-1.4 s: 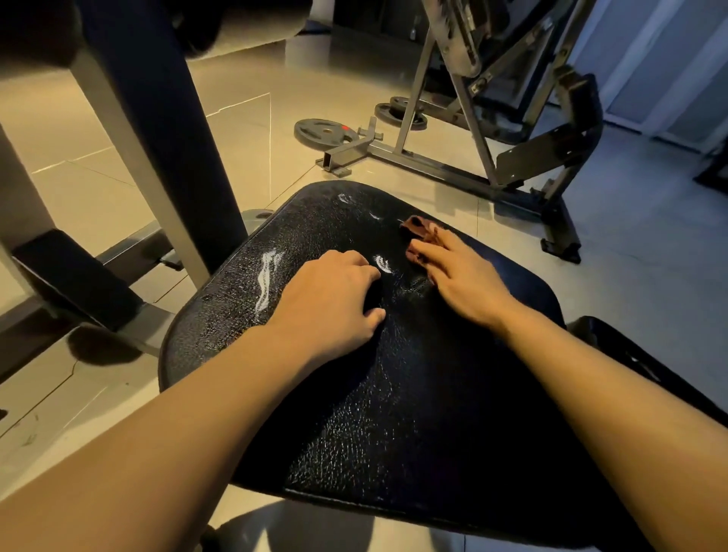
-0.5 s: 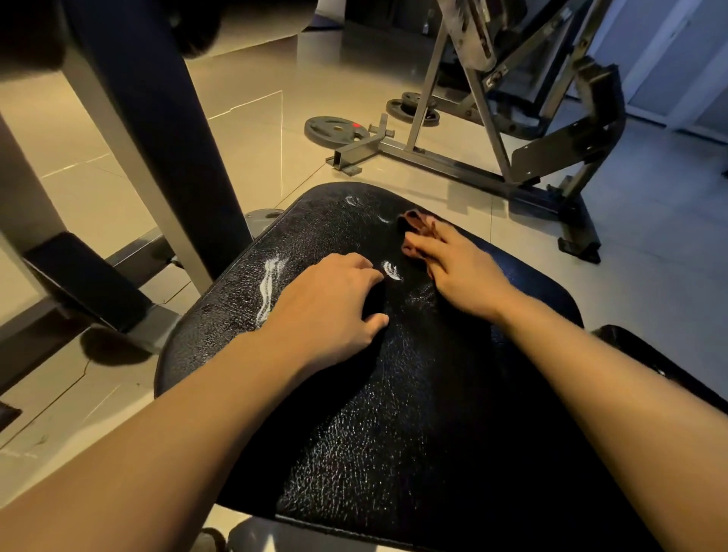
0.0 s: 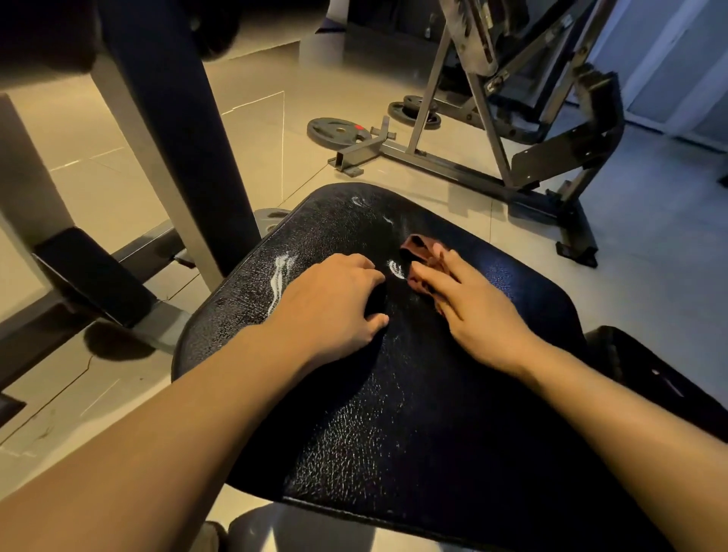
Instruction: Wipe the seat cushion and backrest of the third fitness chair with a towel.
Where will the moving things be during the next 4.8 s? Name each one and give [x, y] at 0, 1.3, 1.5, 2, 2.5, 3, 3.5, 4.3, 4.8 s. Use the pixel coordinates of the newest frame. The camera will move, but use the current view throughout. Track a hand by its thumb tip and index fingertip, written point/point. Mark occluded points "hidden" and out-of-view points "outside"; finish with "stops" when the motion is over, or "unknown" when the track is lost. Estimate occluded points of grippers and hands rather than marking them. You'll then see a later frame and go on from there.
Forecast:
reddish-brown towel: [422, 256] [392, 285] [394, 233] [410, 255] [405, 319] [421, 350] [386, 369] [432, 385] [382, 449]
left hand: [395, 311]/[387, 271] [369, 352]/[364, 305] [368, 354]/[363, 306] [360, 352]/[350, 304] [356, 357]/[351, 309] [344, 393]/[349, 341] [319, 470]/[330, 402] [280, 507]/[322, 397] [269, 495]/[298, 418]
right hand: [430, 292]/[411, 257] [404, 322]/[379, 281] [394, 254]/[384, 230] [413, 279]/[400, 251] [427, 360]/[400, 322] [442, 400]/[413, 358] [407, 420]/[382, 369] [431, 428]/[421, 379] [410, 522]/[385, 469]

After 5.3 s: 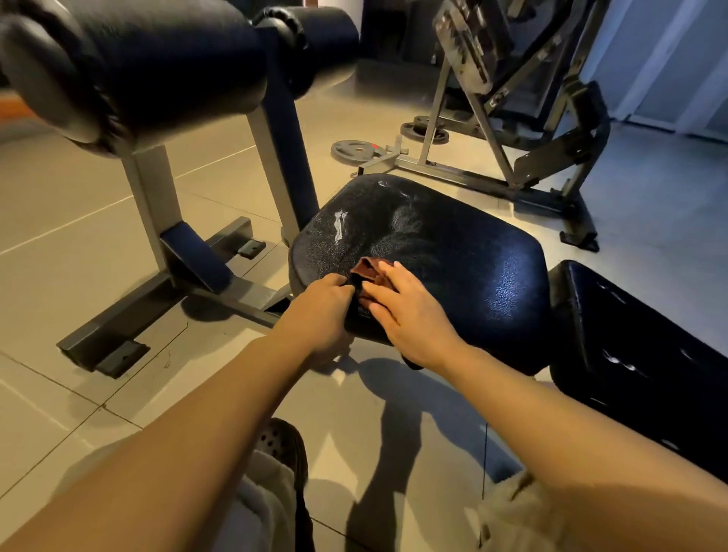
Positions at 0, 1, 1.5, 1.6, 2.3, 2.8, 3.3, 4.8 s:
reddish-brown towel: [369, 277] [343, 277] [361, 272] [329, 264] [369, 281] [333, 268] [320, 245] [351, 247]
left hand: [355, 332]/[358, 296] [344, 319]/[345, 292] [325, 321]/[336, 277] [320, 319]/[329, 270] [324, 298]/[317, 279] [342, 298]/[316, 267] [351, 283]/[322, 271] [360, 278]/[332, 250]
right hand: [373, 299]/[365, 278] [353, 298]/[336, 279] [370, 294]/[356, 278] [340, 284]/[326, 267] [385, 306]/[363, 290] [354, 289]/[330, 274] [338, 266]/[317, 251] [369, 271]/[346, 253]

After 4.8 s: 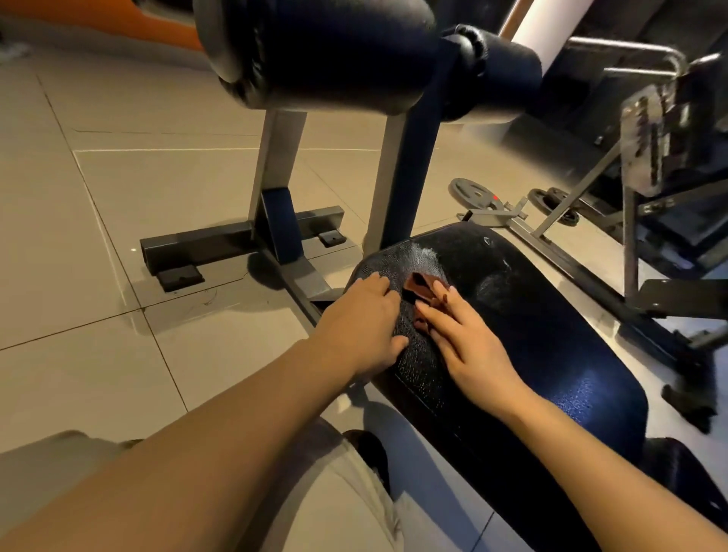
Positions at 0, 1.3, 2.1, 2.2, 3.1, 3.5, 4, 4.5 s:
reddish-brown towel: [423, 294] [443, 282] [490, 251] [488, 249] [481, 260] [485, 243] [484, 229] [483, 223]
left hand: [415, 332]/[401, 287] [428, 306]/[421, 274] [440, 307]/[438, 281] [441, 308]/[437, 283] [457, 297]/[451, 279] [454, 294]/[450, 277] [450, 286]/[446, 268] [449, 286]/[446, 266]
right hand: [429, 329]/[414, 297] [446, 314]/[435, 289] [484, 267]/[482, 249] [480, 266]/[482, 249] [480, 279]/[475, 261] [478, 259]/[477, 248] [478, 240]/[474, 231] [477, 230]/[472, 222]

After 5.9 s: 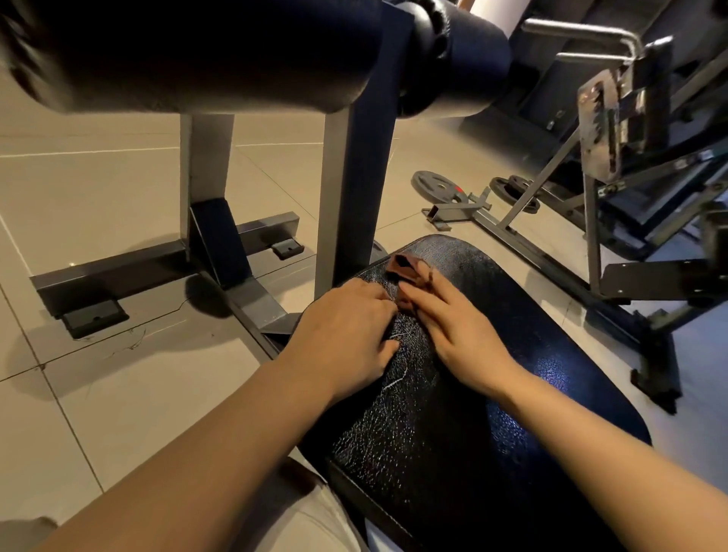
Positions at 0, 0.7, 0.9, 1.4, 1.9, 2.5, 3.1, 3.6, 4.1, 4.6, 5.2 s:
reddish-brown towel: [406, 274] [525, 317] [502, 305] [514, 296] [490, 279] [465, 317] [477, 301] [461, 317] [449, 333] [499, 338] [443, 310]
left hand: [411, 333]/[403, 301] [414, 355]/[410, 331] [443, 379]/[439, 355] [444, 385]/[447, 355] [446, 382]/[450, 349] [487, 315]/[446, 284] [404, 280]/[413, 277] [453, 327]/[448, 235] [387, 298]/[390, 266] [462, 309]/[487, 315] [362, 331]/[350, 298]
right hand: [416, 308]/[397, 281] [519, 342]/[509, 316] [496, 329]/[490, 304] [508, 314]/[504, 296] [487, 297]/[479, 275] [475, 287]/[454, 257] [520, 268]/[541, 210] [469, 266]/[468, 241] [489, 366]/[494, 340] [469, 304]/[490, 305] [381, 326]/[406, 290]

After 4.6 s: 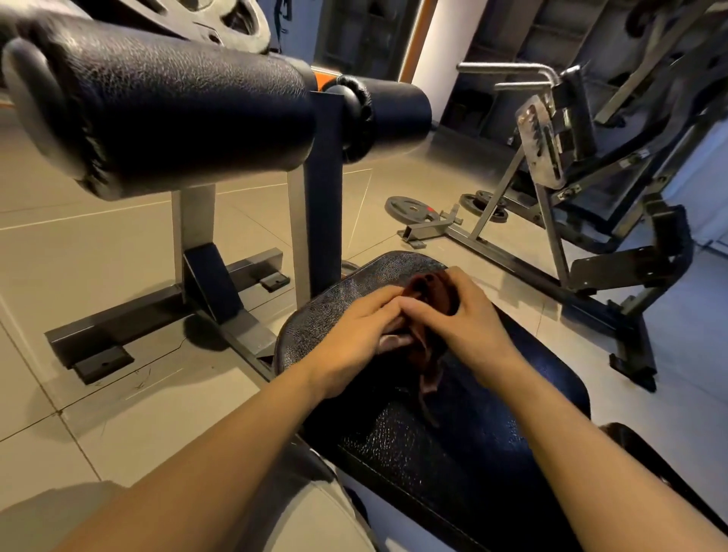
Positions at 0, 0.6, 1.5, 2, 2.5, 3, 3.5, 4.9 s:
reddish-brown towel: [429, 319] [397, 308] [367, 267] [360, 270] [372, 268] [390, 256] [391, 249] [476, 296]
left hand: [400, 301]/[419, 303] [332, 330]/[321, 307] [328, 335]/[316, 312] [340, 332]/[336, 316] [361, 328]/[357, 307] [372, 323]/[368, 307] [379, 329]/[379, 306] [401, 328]/[398, 307]
right hand: [402, 296]/[422, 296] [348, 326]/[368, 297] [356, 281]/[353, 261] [350, 285]/[348, 271] [361, 288]/[359, 269] [376, 271]/[377, 256] [384, 260]/[382, 250] [462, 311]/[463, 293]

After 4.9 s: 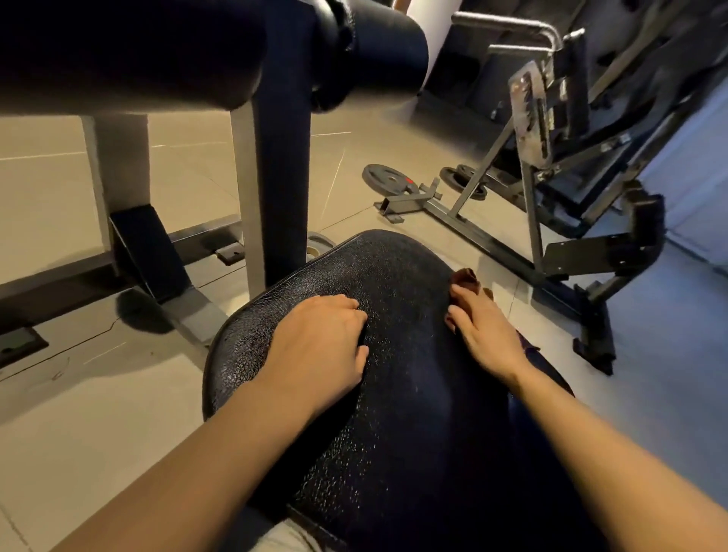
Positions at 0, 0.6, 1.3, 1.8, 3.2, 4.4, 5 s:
reddish-brown towel: [466, 290] [352, 233] [360, 230] [351, 267] [350, 336] [270, 302] [343, 444]
left hand: [379, 334]/[376, 304] [343, 348]/[328, 316] [329, 347]/[313, 305] [344, 369]/[330, 333] [348, 473]/[330, 367] [267, 421]/[242, 363] [303, 492]/[232, 398]
right hand: [449, 307]/[450, 285] [337, 248]/[337, 240] [340, 247]/[343, 239] [331, 292]/[334, 263] [324, 378]/[326, 330] [255, 344]/[251, 301] [345, 532]/[310, 435]

